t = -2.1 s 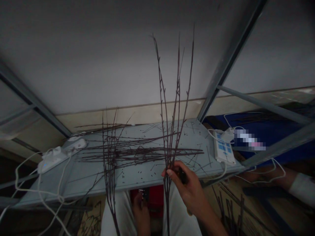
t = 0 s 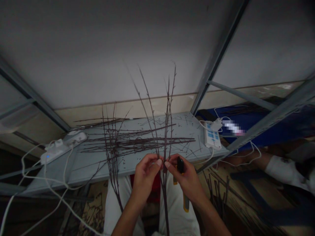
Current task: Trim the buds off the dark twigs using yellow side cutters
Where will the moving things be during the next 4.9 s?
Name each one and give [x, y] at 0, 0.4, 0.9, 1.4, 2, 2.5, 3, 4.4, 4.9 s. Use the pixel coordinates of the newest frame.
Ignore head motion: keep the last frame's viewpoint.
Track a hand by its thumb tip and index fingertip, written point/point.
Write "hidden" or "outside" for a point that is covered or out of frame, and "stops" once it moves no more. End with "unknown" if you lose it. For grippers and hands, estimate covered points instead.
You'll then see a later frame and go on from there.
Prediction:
dark multi-stem twig with buds: [165, 147] [160, 145] [156, 144] [150, 140] [153, 142] [156, 147] [156, 147] [158, 139] [153, 137]
yellow-handled side cutters: [182, 174] [178, 168] [175, 165] [172, 165] [173, 165] [174, 168] [175, 166] [177, 171] [184, 172]
left hand: [161, 162]/[161, 161] [159, 152]/[154, 153] [153, 150]/[150, 148] [152, 147]/[148, 147] [154, 148]/[154, 144] [155, 148]/[155, 144] [154, 148]/[154, 145] [158, 147]/[158, 148] [155, 143]/[155, 145]
right hand: [167, 163]/[169, 164] [165, 157]/[166, 159] [165, 154]/[164, 157] [164, 155]/[164, 156] [165, 155]/[166, 157] [162, 159]/[168, 157] [162, 159]/[170, 158] [169, 162]/[166, 161] unknown

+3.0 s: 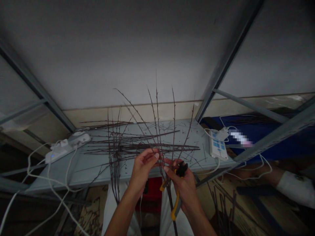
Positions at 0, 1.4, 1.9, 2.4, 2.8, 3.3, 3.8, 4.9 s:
dark multi-stem twig with buds: [161, 154] [162, 146] [158, 144] [159, 144] [162, 145] [163, 148] [159, 149] [163, 156]
yellow-handled side cutters: [180, 175] [181, 181] [189, 183] [198, 185] [182, 157] [181, 156] [176, 157] [179, 155]
left hand: [158, 155]/[159, 152] [163, 154]/[163, 155] [160, 150]/[159, 151] [162, 152]/[163, 154] [163, 156]/[166, 158] [166, 158]/[167, 160] [163, 158]/[163, 162] [155, 161]/[156, 161]
right hand: [167, 167]/[174, 167] [173, 170]/[170, 169] unknown

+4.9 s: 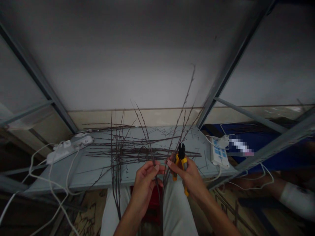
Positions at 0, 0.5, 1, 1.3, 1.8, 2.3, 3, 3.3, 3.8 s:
dark multi-stem twig with buds: [166, 161] [160, 156] [159, 148] [161, 147] [162, 147] [165, 147] [169, 146] [167, 141] [164, 141]
yellow-handled side cutters: [182, 161] [179, 163] [178, 162] [187, 154] [180, 151] [190, 144] [187, 128] [188, 130] [194, 128]
left hand: [159, 166]/[160, 166] [163, 162]/[160, 161] [160, 149]/[159, 148] [164, 151]/[162, 149] [167, 153]/[165, 152] [165, 152]/[164, 151] [171, 154]/[168, 154] [172, 141]/[167, 143] [171, 141]/[163, 145]
right hand: [169, 160]/[171, 160] [165, 164]/[169, 165] [165, 164]/[165, 160] [176, 155]/[179, 146] [183, 149]/[175, 142] [178, 142]/[179, 145] [172, 129]/[173, 131] [172, 129]/[173, 132] [182, 135]/[189, 121]

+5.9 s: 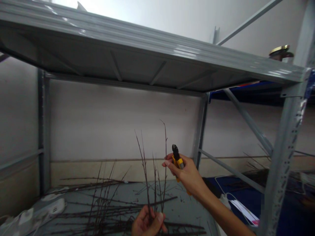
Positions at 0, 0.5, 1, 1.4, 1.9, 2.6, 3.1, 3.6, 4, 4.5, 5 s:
dark multi-stem twig with buds: [157, 206] [158, 206] [159, 211] [154, 232] [151, 231] [158, 227] [158, 233] [159, 234] [162, 231] [160, 219] [156, 216]
yellow-handled side cutters: [178, 159] [180, 160] [182, 159] [184, 167] outside outside outside [176, 215] [180, 208] [180, 208] [179, 206]
right hand: [166, 161]/[168, 161] [166, 161]/[168, 160] [168, 158]/[170, 158] [172, 165]/[174, 164] outside/[162, 232] outside [164, 234]/[165, 232] [164, 213]/[166, 214] [167, 205]/[168, 203] [168, 204]/[168, 204] [166, 202]/[167, 202]

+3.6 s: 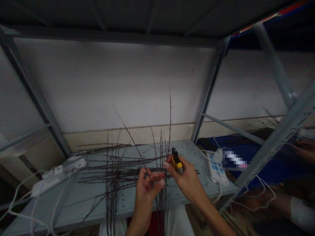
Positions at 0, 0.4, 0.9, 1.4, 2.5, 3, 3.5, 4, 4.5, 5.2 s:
dark multi-stem twig with buds: [162, 176] [165, 174] [162, 167] [159, 165] [159, 166] [158, 165] [163, 162] [162, 161] [160, 163] [160, 159]
yellow-handled side cutters: [177, 163] [181, 158] [181, 158] [180, 157] [179, 153] [181, 137] [184, 132] [185, 134] [187, 133] [184, 137]
left hand: [163, 179]/[153, 176] [167, 175]/[157, 175] [167, 164]/[157, 165] [165, 158]/[162, 158] [161, 155]/[155, 159] [165, 157]/[161, 158] [169, 148]/[163, 151] [171, 141]/[162, 144] [170, 142]/[159, 147] [167, 141]/[157, 148]
right hand: [166, 163]/[168, 163] [169, 156]/[170, 156] [170, 156]/[170, 156] [168, 154]/[169, 155] [169, 155]/[173, 157] [166, 140]/[169, 139] [170, 134]/[172, 136] [175, 135]/[173, 130] [193, 131]/[186, 128] [180, 136]/[180, 138]

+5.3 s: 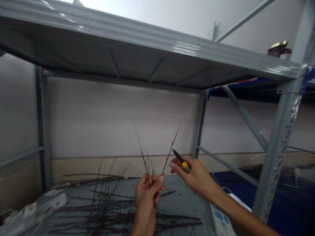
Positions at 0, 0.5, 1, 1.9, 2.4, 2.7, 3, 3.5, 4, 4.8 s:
dark multi-stem twig with buds: [155, 197] [156, 193] [158, 195] [151, 194] [147, 198] [146, 199] [153, 201] [152, 205] [153, 216] [155, 216]
yellow-handled side cutters: [184, 164] [185, 147] [180, 154] [181, 159] [177, 165] [176, 156] [171, 154] [168, 161] [161, 175] [164, 173]
left hand: [163, 177]/[152, 184] [165, 179]/[155, 187] [169, 164]/[158, 172] [163, 170]/[165, 180] [162, 167]/[159, 179] [160, 163]/[153, 171] [155, 166]/[158, 166] [147, 170]/[148, 173] [152, 179]/[151, 178] [153, 186]/[155, 191]
right hand: [171, 165]/[172, 167] [172, 148]/[173, 151] [169, 156]/[169, 159] [181, 168]/[186, 161] [178, 167]/[181, 169] [164, 158]/[167, 159] [160, 156]/[162, 156] [163, 161]/[163, 158] [163, 178]/[156, 171] [153, 180]/[153, 168]

